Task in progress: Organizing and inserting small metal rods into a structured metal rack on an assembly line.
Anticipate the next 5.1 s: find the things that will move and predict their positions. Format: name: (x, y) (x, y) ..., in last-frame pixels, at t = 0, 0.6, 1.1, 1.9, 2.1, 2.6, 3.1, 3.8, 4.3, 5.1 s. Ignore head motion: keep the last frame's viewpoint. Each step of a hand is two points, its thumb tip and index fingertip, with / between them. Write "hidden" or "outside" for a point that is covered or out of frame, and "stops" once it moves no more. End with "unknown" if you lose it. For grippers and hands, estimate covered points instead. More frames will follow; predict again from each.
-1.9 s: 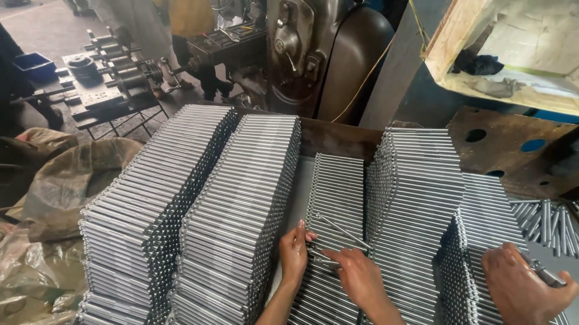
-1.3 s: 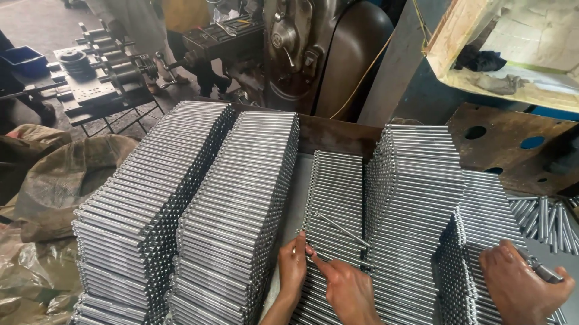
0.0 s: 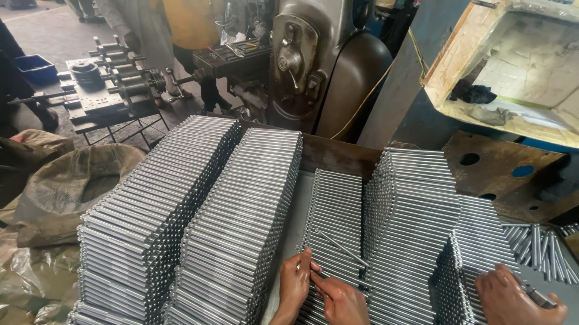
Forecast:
small round metal gauge: (299, 265) (293, 250) (303, 246) (312, 180) (311, 175) (318, 180) (316, 178) (328, 273) (317, 276) (311, 268)
small bunch of steel rods: (333, 277) (337, 273) (339, 254) (339, 173) (340, 173) (342, 172) (342, 172) hidden hidden hidden
left hand: (310, 247)/(319, 271) (308, 242)/(308, 234) (315, 248)/(306, 224) (318, 182)/(316, 169) (318, 176)/(315, 163) (324, 180)/(317, 166) (323, 180)/(315, 167) (326, 264)/(326, 263) (317, 256)/(327, 275) (312, 248)/(321, 264)
right hand: (330, 295)/(310, 273) (328, 298)/(321, 268) (335, 277)/(324, 255) (338, 196)/(335, 182) (338, 191)/(338, 178) (346, 185)/(365, 167) (343, 183)/(363, 167) (397, 282)/(417, 271) (359, 299)/(368, 259) (358, 302)/(361, 278)

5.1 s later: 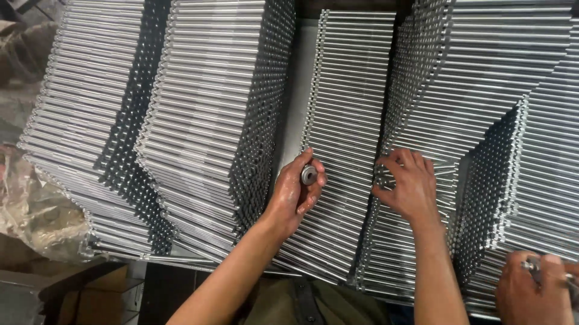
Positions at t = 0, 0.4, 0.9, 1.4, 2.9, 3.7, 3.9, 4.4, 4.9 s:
small round metal gauge: (308, 175) (312, 175) (301, 178) (310, 182) (303, 164) (300, 168) (306, 160) (299, 165) (302, 173)
bunch of shiny steel rods: (416, 172) (415, 173) (425, 180) (456, 176) (344, 197) (359, 181) (340, 185) (338, 197) (335, 193)
left hand: (309, 149)/(321, 169) (313, 150)/(323, 169) (303, 155)/(314, 174) (311, 158)/(322, 178) (301, 143)/(310, 166) (295, 141)/(305, 167) (304, 140)/(317, 164) (295, 140)/(304, 165) (298, 150)/(308, 179)
right hand: (375, 188)/(380, 163) (375, 193)/(379, 171) (404, 164)/(416, 146) (499, 130)/(539, 121) (353, 226)/(343, 202) (344, 195)/(342, 194) (336, 204)/(340, 200) (329, 214)/(325, 214) (326, 211)/(327, 215)

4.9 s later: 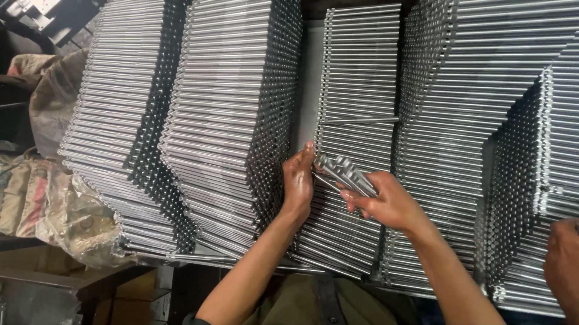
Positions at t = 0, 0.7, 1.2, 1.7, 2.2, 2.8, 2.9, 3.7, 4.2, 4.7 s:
small round metal gauge: (315, 162) hidden hidden (314, 167) (311, 166) (308, 166) (308, 165) (306, 160) (299, 167) hidden
bunch of shiny steel rods: (349, 179) (360, 169) (349, 183) (346, 185) (345, 179) (346, 179) (344, 183) (345, 189) (351, 189) (346, 181)
left hand: (310, 141)/(322, 169) (287, 140)/(311, 161) (314, 143)/(318, 169) (304, 144)/(317, 169) (293, 139)/(311, 164) (305, 138)/(314, 165) (307, 137)/(321, 166) (291, 135)/(313, 153) (312, 141)/(319, 171) (295, 142)/(319, 173)
right hand: (341, 198)/(342, 203) (382, 182)/(365, 161) (356, 210)/(356, 193) (361, 208)/(355, 183) (354, 195)/(350, 176) (342, 196)/(336, 189) (349, 204)/(341, 186) (358, 202)/(332, 178) (357, 197)/(345, 190) (364, 193)/(346, 178)

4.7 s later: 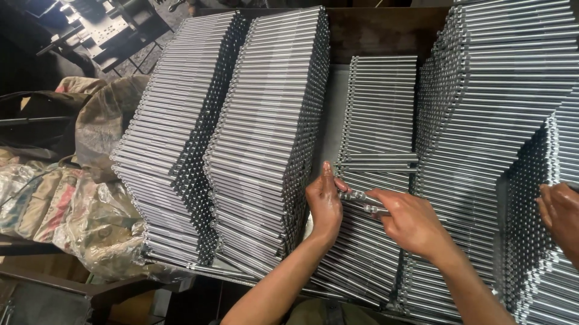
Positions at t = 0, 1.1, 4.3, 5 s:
bunch of shiny steel rods: (369, 203) (365, 205) (357, 199) (382, 173)
left hand: (325, 163)/(345, 192) (334, 164)/(351, 188) (338, 165)/(350, 187) (349, 175)/(346, 175)
right hand: (387, 215)/(369, 201) (379, 226)/(361, 197) (366, 203)/(343, 188) (397, 207)/(369, 179)

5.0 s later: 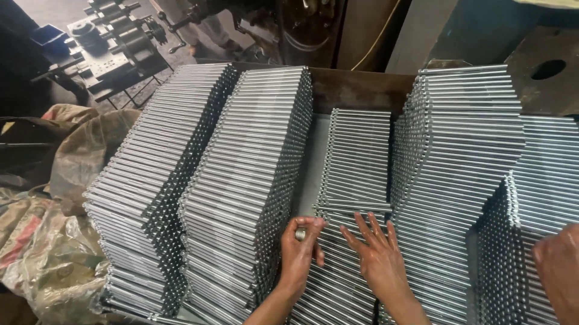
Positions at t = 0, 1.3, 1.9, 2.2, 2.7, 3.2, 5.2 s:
small round metal gauge: (300, 234) (323, 142) (328, 148) (343, 180) (333, 246) (324, 243) hidden
bunch of shiny steel rods: (355, 219) (362, 146) (360, 146) hidden hidden hidden hidden
left hand: (320, 221)/(318, 221) (333, 143)/(325, 127) (338, 149)/(330, 127) (364, 176)/(356, 167) (348, 240)/(343, 234) (327, 228)/(332, 230) (320, 205)/(321, 230)
right hand: (370, 254)/(341, 226) (362, 149)/(396, 132) (360, 158)/(384, 127) (429, 220)/(434, 207) (424, 254)/(447, 236) (383, 273)/(389, 222) unknown

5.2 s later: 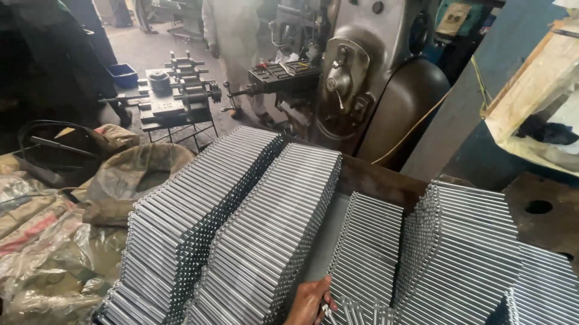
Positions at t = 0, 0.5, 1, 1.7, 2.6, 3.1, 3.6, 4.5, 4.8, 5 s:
bunch of shiny steel rods: hidden hidden (356, 312) (353, 314) (340, 319) outside outside outside outside outside
left hand: (331, 275)/(328, 301) (329, 276)/(321, 301) (324, 282)/(328, 312) (304, 274)/(322, 306) (313, 279)/(321, 300) (324, 282)/(328, 310) (314, 288)/(322, 311) (312, 297)/(323, 312) (325, 303)/outside (317, 303)/outside

